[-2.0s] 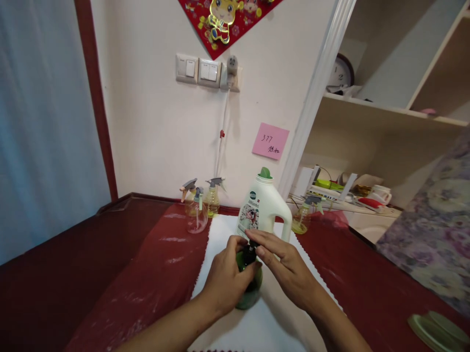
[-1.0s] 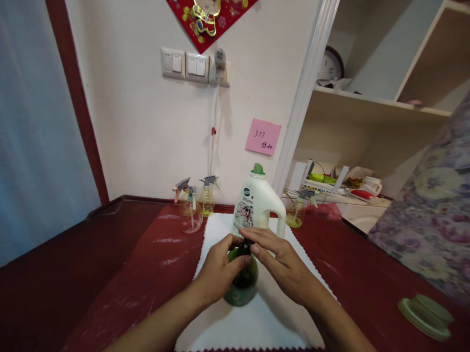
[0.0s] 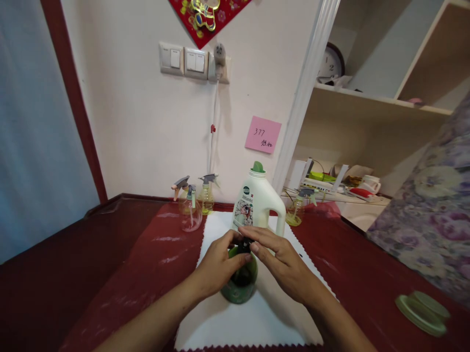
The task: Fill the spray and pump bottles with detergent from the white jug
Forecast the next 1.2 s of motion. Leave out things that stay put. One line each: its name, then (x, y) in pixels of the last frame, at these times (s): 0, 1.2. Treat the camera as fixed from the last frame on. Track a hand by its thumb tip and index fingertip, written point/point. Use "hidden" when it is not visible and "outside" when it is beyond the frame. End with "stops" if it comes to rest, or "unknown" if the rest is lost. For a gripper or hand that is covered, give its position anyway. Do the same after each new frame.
left hand: (251, 254)/(251, 238) (220, 220)/(217, 220)
right hand: (251, 245)/(238, 231) (238, 298)/(250, 241)

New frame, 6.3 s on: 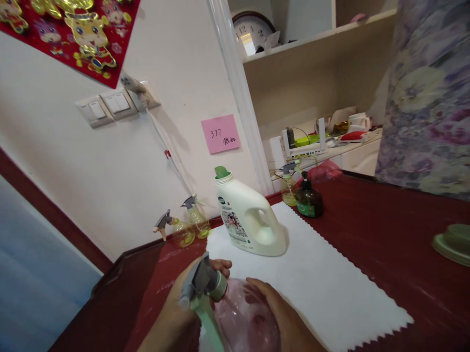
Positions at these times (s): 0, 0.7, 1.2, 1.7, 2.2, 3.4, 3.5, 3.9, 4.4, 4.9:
pink translucent spray bottle: (246, 318) (244, 316) (244, 315) (247, 316) (249, 315) (247, 319) (247, 306) (213, 259) (216, 257) (215, 255)
gray and green spray head with tube: (203, 282) (207, 264) (180, 255) (122, 250) (107, 273) (157, 308) stops
left hand: (218, 281)/(219, 270) (215, 287)/(215, 259) (186, 270)/(189, 253) (132, 266)/(135, 247) (131, 271)/(128, 263) outside/(227, 270) (245, 328)/(226, 261) (220, 260)/(201, 241) (220, 262)/(206, 244) (219, 264)/(208, 245)
right hand: outside/(243, 281) (251, 348)/(246, 280) outside/(243, 279) outside/(250, 278) outside/(250, 277) outside/(250, 276) (253, 350)/(254, 269) (263, 323)/(259, 273) unknown

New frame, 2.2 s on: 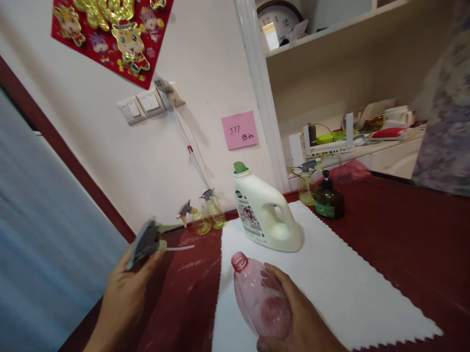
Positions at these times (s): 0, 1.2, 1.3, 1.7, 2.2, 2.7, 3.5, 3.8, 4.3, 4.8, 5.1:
pink translucent spray bottle: (261, 297) (260, 300) (259, 289) (228, 246) (231, 245) stops
gray and green spray head with tube: (147, 243) (179, 281) stops
white detergent jug: (264, 212) (264, 212) (264, 212) (264, 212) (264, 212) (264, 215) (288, 236) (287, 234) (292, 220) (291, 215) (291, 213)
left hand: (164, 245)/(160, 238) (255, 334)/(242, 256) (258, 305)/(241, 248) (235, 248)/(218, 229) (234, 250)/(222, 232) (234, 251)/(223, 233) (236, 254)/(223, 234) stops
right hand: (265, 349)/(264, 266) (261, 334)/(263, 265) (264, 327)/(267, 259) (274, 308)/(272, 263) unknown

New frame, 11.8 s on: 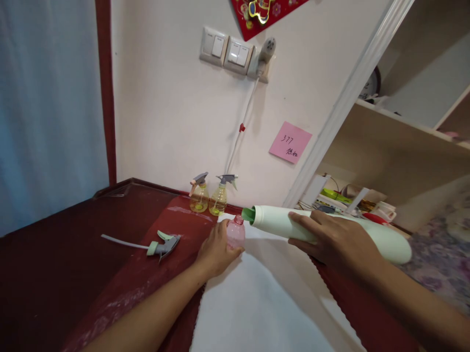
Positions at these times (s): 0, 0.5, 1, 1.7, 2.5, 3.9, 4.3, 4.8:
white detergent jug: (320, 232) (320, 232) (320, 232) (320, 231) (320, 232) (321, 232) (307, 233) (298, 226)
right hand: (294, 236)/(293, 217) (294, 233)/(293, 217) (294, 233)/(294, 217) (295, 234)/(294, 217) (295, 232)/(294, 217) (294, 234)/(293, 217) (290, 238)/(291, 219) (300, 213)/(308, 201)

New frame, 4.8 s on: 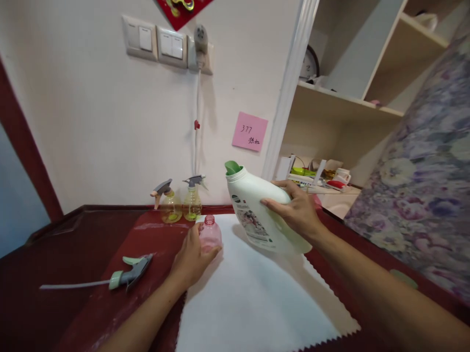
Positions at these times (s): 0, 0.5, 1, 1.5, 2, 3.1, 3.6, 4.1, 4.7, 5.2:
pink translucent spray bottle: (210, 237) (210, 236) (211, 237) (213, 239) (215, 237) (233, 271) stops
gray and green spray head with tube: (132, 274) (132, 274) (132, 274) (132, 274) (132, 274) (133, 271) (135, 249) (176, 235) (230, 217) (236, 224)
white detergent jug: (266, 213) (255, 215) (260, 214) stops
left hand: (215, 245)/(202, 225) (216, 243)/(202, 224) (216, 241)/(201, 222) (218, 237)/(201, 219) (219, 235)/(204, 217) (138, 279)/(138, 263) (140, 256)/(143, 239) unknown
right hand: (263, 201)/(269, 188) (266, 200)/(273, 195) (281, 227)/(289, 211) (262, 271)/(261, 258) (259, 275)/(258, 260) (259, 278)/(255, 262) stops

